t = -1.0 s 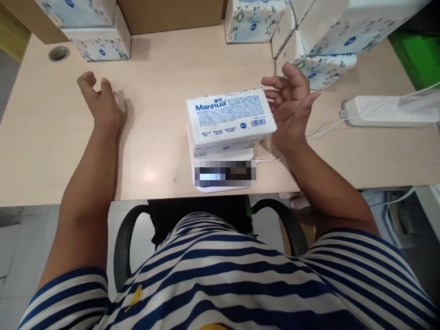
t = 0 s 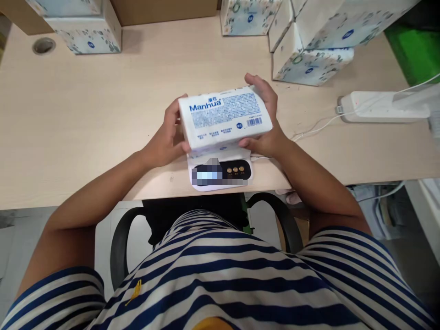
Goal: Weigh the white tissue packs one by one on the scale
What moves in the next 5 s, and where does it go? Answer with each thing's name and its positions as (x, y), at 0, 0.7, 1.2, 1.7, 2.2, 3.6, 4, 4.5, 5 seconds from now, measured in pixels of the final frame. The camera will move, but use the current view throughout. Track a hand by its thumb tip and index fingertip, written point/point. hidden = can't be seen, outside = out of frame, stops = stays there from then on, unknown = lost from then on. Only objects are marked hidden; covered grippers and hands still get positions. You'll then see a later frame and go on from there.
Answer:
white Manhua tissue pack: (225, 120) (224, 120) (192, 71) (90, 78) (83, 70) (76, 54) stops
white Manhua tissue pack: (247, 16) (247, 16) (247, 16) (247, 16) (247, 16) (227, 18) (210, 28) (218, 36) (227, 39)
left hand: (185, 137)/(182, 94) (181, 119)/(161, 85) (124, 95)/(129, 81) (49, 78)/(60, 82) (67, 86)/(55, 82) (75, 78)/(51, 69) (73, 79)/(55, 71) (70, 83)/(57, 74) (73, 79)/(63, 74)

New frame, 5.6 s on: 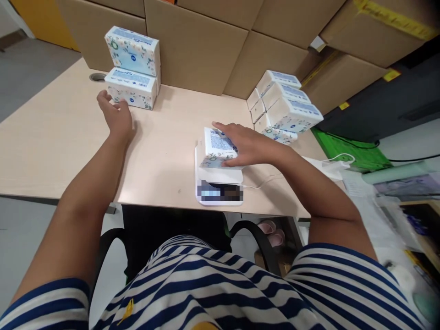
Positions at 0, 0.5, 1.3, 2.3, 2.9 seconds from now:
white Manhua tissue pack: (221, 148) (232, 147) (226, 145) (227, 149) (158, 120)
left hand: (122, 101)/(106, 89) (208, 162)/(205, 131) (206, 164)/(198, 120) unknown
right hand: (220, 171)/(209, 125) (272, 129)/(271, 105) (271, 130)/(251, 118) (256, 132)/(256, 112) (169, 136)/(158, 94)

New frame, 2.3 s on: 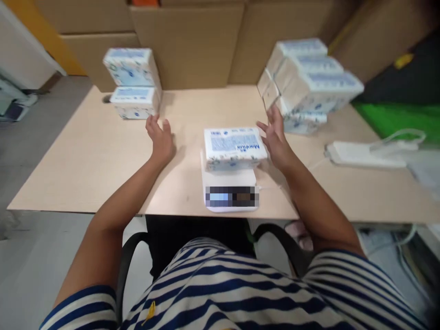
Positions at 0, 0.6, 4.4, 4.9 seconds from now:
white Manhua tissue pack: (234, 148) (161, 130) (124, 80) (124, 80)
white Manhua tissue pack: (324, 92) (324, 92) (253, 115) (226, 148)
right hand: (263, 126)/(264, 102) (171, 145)/(156, 105) (268, 118)/(271, 116) (253, 151)/(248, 134)

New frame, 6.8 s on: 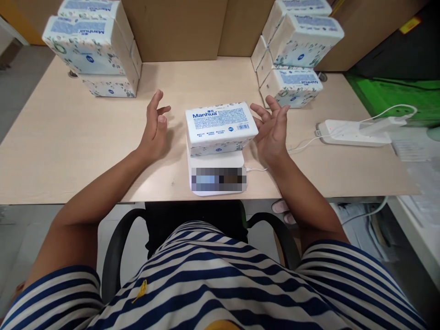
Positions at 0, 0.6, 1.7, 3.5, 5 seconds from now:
white Manhua tissue pack: (220, 128) (220, 128) (114, 116) (103, 100) (103, 100)
white Manhua tissue pack: (292, 88) (292, 88) (292, 88) (281, 84) (223, 133)
left hand: (162, 123)/(159, 90) (162, 132)/(153, 91) (36, 101)/(63, 111) (284, 54)/(274, 69) (187, 117)/(201, 121)
right hand: (290, 110)/(261, 91) (287, 114)/(265, 92) (116, 126)/(113, 108) (304, 70)/(296, 74) (234, 161)/(239, 108)

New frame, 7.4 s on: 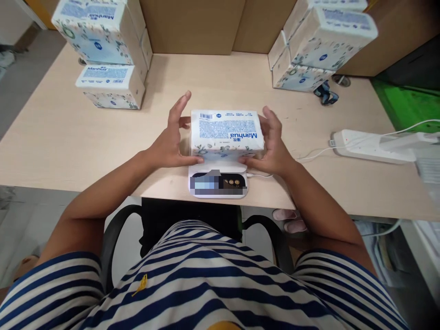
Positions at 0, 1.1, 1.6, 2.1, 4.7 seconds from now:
white Manhua tissue pack: (226, 135) (99, 59) (92, 77) (76, 53) (76, 53)
white Manhua tissue pack: (333, 40) (333, 40) (333, 40) (333, 40) (258, 90)
right hand: (240, 167)/(266, 105) (109, 74)/(119, 29) (119, 89)/(111, 55) (169, 84)/(169, 53) (332, 101)/(351, 76)

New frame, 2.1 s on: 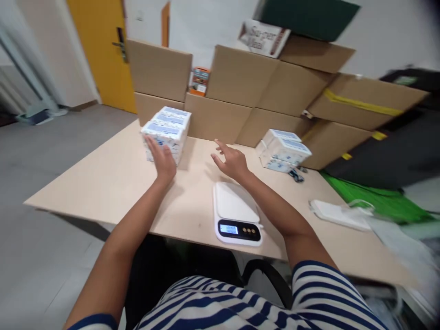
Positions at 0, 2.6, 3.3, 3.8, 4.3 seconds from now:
white Manhua tissue pack: (289, 151) (267, 168) (247, 191) stops
left hand: (167, 143)/(152, 132) (270, 180)/(271, 146) (230, 175)/(220, 166) unknown
right hand: (212, 155)/(214, 142) (312, 181)/(317, 170) (262, 214)/(270, 177) (279, 207)/(274, 177) (277, 198)/(250, 190)

